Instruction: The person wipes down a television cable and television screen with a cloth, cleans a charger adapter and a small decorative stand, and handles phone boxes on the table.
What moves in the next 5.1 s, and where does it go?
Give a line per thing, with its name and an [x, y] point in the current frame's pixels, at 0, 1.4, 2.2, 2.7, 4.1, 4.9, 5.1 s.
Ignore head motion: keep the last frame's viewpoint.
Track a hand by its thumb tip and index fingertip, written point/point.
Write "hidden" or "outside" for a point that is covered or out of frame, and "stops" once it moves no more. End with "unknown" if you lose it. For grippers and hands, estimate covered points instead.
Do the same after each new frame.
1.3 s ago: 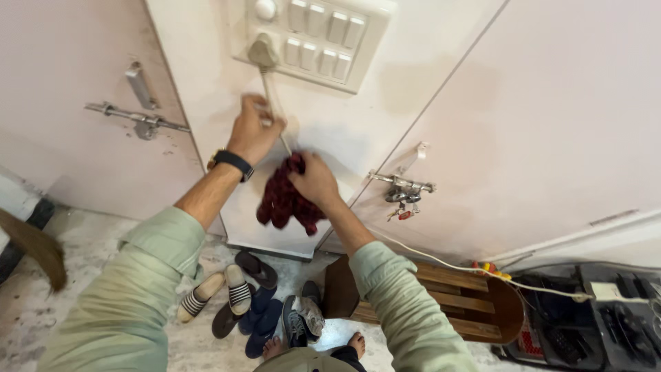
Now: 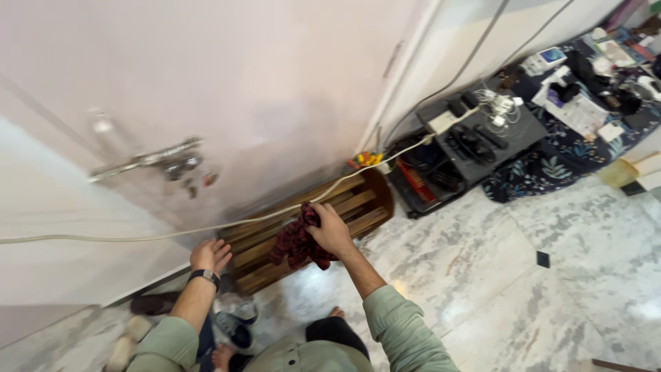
red plaid cloth: [302, 241] [472, 115] outside outside [434, 114] [418, 133] [425, 133]
thick black TV cable: [454, 81] [454, 81] [447, 40] [450, 48] [457, 50] [426, 82] [421, 81]
left hand: [212, 237]/[214, 235] [462, 49]/[454, 35] [466, 36]/[464, 32] [466, 48]/[465, 42] [473, 48]/[464, 48] [445, 83]/[443, 87] [443, 82]/[441, 85]
right hand: [309, 229]/[313, 206] [488, 118]/[506, 91] outside outside [436, 97]/[439, 81] [422, 123]/[423, 109] [424, 126]/[428, 110]

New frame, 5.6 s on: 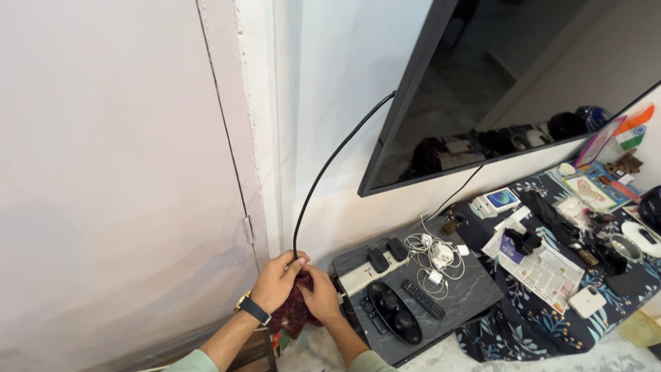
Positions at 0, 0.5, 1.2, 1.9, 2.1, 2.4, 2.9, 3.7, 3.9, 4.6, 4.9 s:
red plaid cloth: [292, 308] [294, 311] [296, 328] [307, 320] [300, 329] [310, 327] [296, 313] [312, 326] [320, 328] [387, 215] [386, 179]
thick black TV cable: [295, 240] [300, 241] [300, 245] [303, 250] [306, 247] [297, 243] [275, 246] [276, 245] [282, 247] [303, 251] [303, 251]
left hand: [301, 259]/[304, 259] [305, 261]/[308, 263] [306, 267]/[307, 266] [305, 269]/[308, 267] [313, 273]/[316, 271] [308, 270]/[312, 268] [285, 266]/[287, 262] [286, 269]/[291, 262] [283, 268]/[286, 261] [301, 252]/[299, 234] [324, 202]/[325, 178]
right hand: [300, 286]/[306, 267] [299, 290]/[309, 268] [298, 297]/[308, 268] [313, 307]/[326, 277] [303, 300]/[309, 282] [313, 308]/[317, 290] [300, 308]/[310, 285] [327, 301]/[334, 289] [338, 305]/[346, 292] [401, 205]/[438, 179] [406, 164]/[440, 127]

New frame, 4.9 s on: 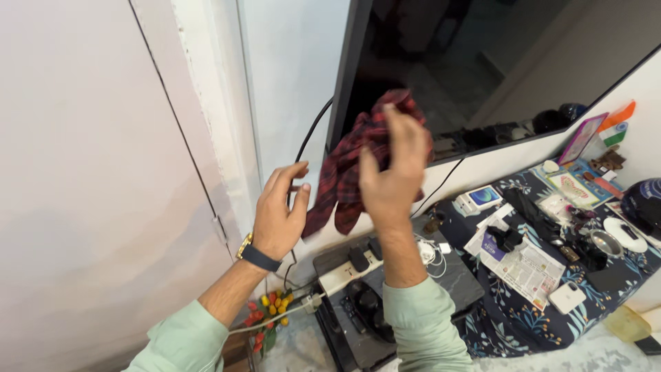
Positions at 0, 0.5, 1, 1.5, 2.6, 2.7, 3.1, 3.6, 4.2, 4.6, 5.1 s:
red plaid cloth: [356, 160] [350, 183] [364, 180] [405, 156] [371, 143] [369, 137] [379, 128] [391, 121] [406, 88] [396, 103] [410, 39]
left hand: [305, 186]/[305, 164] [309, 149]/[309, 131] [324, 141]/[326, 125] [308, 146]/[303, 134] [325, 134]/[319, 118] [323, 127]/[315, 110] [323, 120]/[312, 108] [325, 115]/[316, 99] [335, 89]/[320, 74] [334, 50]/[327, 33] [329, 39]/[313, 21]
right hand: [373, 147]/[398, 111] [361, 172]/[365, 138] [365, 161]/[366, 129] [402, 143]/[406, 110] [353, 140]/[350, 108] [356, 128]/[351, 97] [354, 115]/[347, 83] [361, 108]/[354, 75] [395, 58]/[396, 14] [374, 70]/[367, 34] outside

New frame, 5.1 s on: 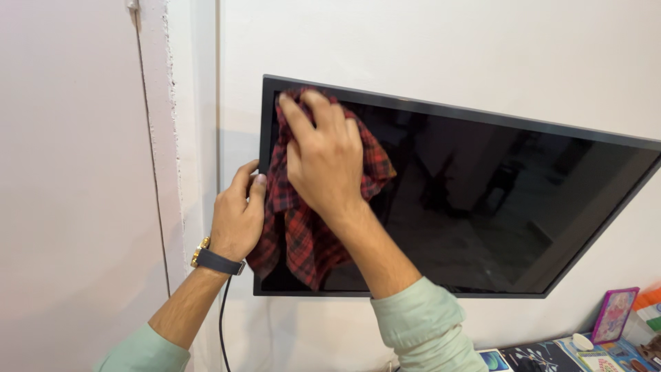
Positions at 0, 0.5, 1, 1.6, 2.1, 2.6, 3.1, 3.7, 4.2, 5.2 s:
red plaid cloth: [315, 186] [340, 214] [320, 334] [325, 338] [323, 193] [375, 197] [483, 204] [540, 193] [563, 205] [347, 239]
left hand: [261, 176]/[257, 161] [257, 176]/[251, 161] [292, 189]/[244, 146] [290, 146]/[246, 106] [259, 163]/[255, 138] [253, 160]/[247, 137] [256, 165]/[248, 144] [249, 182]/[240, 164] [255, 183]/[249, 168] [308, 225]/[287, 179]
right hand: [297, 140]/[286, 97] [339, 163]/[335, 126] [323, 286]/[309, 255] [328, 298]/[315, 267] [302, 150]/[295, 110] [385, 140]/[381, 104] [517, 148]/[517, 121] [587, 149]/[585, 130] [579, 159]/[579, 141] [352, 205]/[345, 171]

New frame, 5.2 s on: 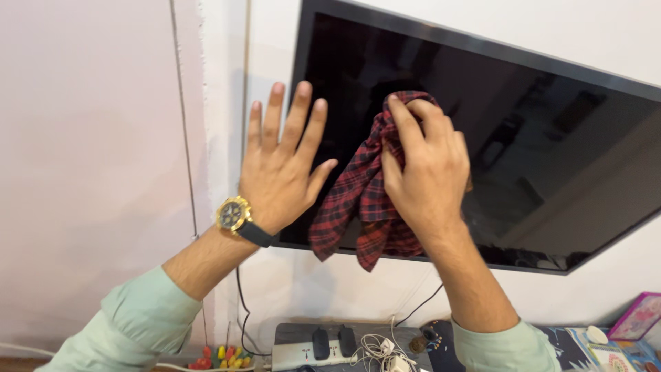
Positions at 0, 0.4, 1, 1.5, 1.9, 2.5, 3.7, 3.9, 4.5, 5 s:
red plaid cloth: [377, 184] [363, 189] [343, 250] [299, 303] [348, 330] outside outside outside outside outside
left hand: [333, 162]/[319, 99] [335, 168]/[319, 103] [318, 163]/[295, 101] [309, 192]/[284, 133] [299, 210]/[267, 154] [284, 246]/[251, 201] [278, 253]/[244, 211] [283, 248]/[248, 210] [305, 253]/[263, 200] [302, 254]/[260, 202]
right hand: [390, 147]/[392, 101] [370, 135]/[378, 109] [363, 209]/[362, 187] [307, 272]/[303, 251] [369, 295]/[373, 279] [468, 371]/[486, 367] outside outside outside/[384, 367] [456, 355]/[444, 287]

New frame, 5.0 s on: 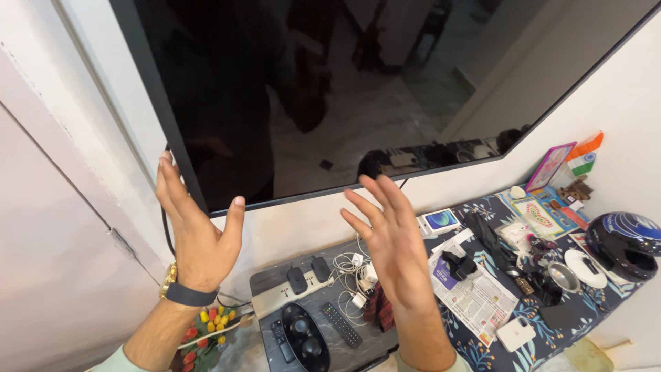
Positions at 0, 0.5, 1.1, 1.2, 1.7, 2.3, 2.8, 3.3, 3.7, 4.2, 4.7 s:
red plaid cloth: [380, 307] [380, 307] [380, 307] [380, 307] [380, 307] [380, 307] [380, 307] [380, 307] [380, 307] [423, 271] [415, 264]
left hand: [237, 199]/[160, 157] [234, 207]/[157, 164] [276, 243]/[239, 194] [278, 242]/[244, 193] [305, 249]/[291, 194] [402, 285]/[409, 279] [416, 324]/[425, 319] [394, 356]/[403, 351] [370, 319]/[370, 305] [345, 301]/[336, 297] [327, 357]/[310, 357]
right hand: [400, 243]/[383, 187] [286, 296]/[286, 283] [311, 287]/[315, 270] [322, 286]/[330, 265] [463, 304]/[425, 245] [383, 347]/[364, 310] outside/[350, 335] outside [390, 326]/[377, 302] [384, 289]/[379, 274] [381, 307]/[367, 283]

